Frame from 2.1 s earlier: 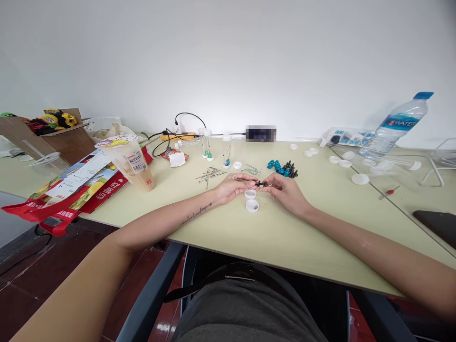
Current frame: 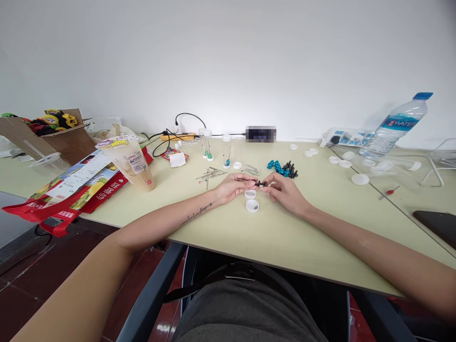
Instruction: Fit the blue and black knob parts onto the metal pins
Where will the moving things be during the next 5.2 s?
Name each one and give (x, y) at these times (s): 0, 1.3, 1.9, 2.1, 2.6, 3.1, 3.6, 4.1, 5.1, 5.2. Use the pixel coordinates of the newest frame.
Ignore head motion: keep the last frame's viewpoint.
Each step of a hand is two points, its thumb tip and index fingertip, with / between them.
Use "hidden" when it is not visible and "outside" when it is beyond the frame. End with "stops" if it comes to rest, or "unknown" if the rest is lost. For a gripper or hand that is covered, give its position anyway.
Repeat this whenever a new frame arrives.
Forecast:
right hand: (263, 187)/(266, 187) (263, 187)/(266, 186) (265, 184)/(266, 190) (264, 185)/(267, 188) (264, 184)/(268, 193) (264, 184)/(267, 191) (267, 180)/(267, 192) (266, 180)/(266, 194) (271, 176)/(266, 190) (272, 175)/(265, 187)

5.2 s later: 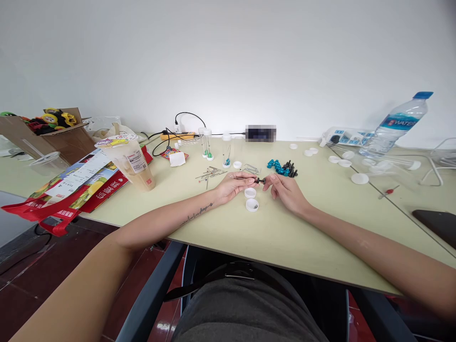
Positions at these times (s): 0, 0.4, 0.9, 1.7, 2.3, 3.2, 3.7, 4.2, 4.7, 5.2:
right hand: (272, 175)/(265, 187) (274, 174)/(262, 180) (268, 177)/(267, 191) (267, 179)/(266, 192) (265, 182)/(264, 186) (266, 180)/(266, 194) (268, 178)/(266, 192) (265, 182)/(264, 179) stops

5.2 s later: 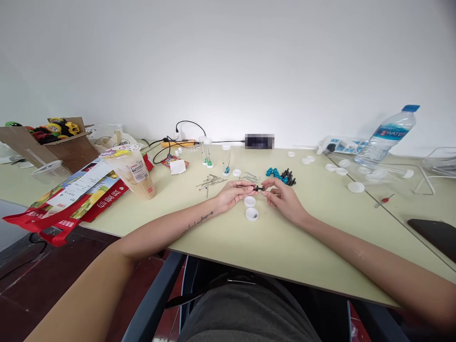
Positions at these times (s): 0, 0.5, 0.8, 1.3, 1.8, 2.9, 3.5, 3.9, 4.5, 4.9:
right hand: (265, 191)/(263, 187) (264, 192)/(262, 187) (265, 192)/(263, 189) (264, 191)/(261, 193) (269, 187)/(262, 191) (273, 185)/(263, 191) (273, 186)/(262, 192) (265, 189)/(265, 202) stops

